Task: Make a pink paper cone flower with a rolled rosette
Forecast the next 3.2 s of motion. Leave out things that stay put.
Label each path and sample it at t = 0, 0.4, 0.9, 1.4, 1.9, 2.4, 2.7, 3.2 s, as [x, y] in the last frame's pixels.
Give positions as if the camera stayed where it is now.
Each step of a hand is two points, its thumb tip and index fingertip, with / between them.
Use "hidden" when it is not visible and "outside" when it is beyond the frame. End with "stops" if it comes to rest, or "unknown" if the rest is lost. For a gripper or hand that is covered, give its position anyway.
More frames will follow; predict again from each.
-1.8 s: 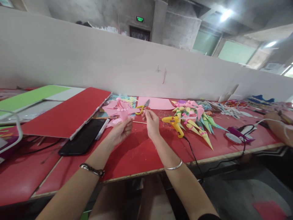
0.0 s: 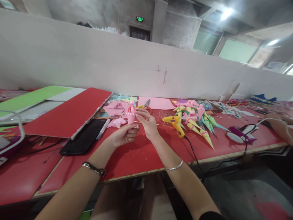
pink paper cone flower: [131, 114] [133, 116] [134, 117] [134, 116] [120, 111] [121, 111] [121, 110] [135, 119]
left hand: [138, 124]/[135, 129] [141, 127]/[136, 131] [141, 129]/[137, 132] [140, 127]/[139, 131] [132, 114]/[129, 122] [134, 115]/[128, 123] [133, 115]/[129, 122] [141, 130]/[135, 134]
right hand: [137, 115]/[135, 114] [136, 115]/[135, 110] [137, 117]/[136, 110] [136, 118]/[134, 110] [131, 120]/[129, 118] [133, 118]/[133, 119] [141, 112]/[141, 114] [139, 113]/[136, 106]

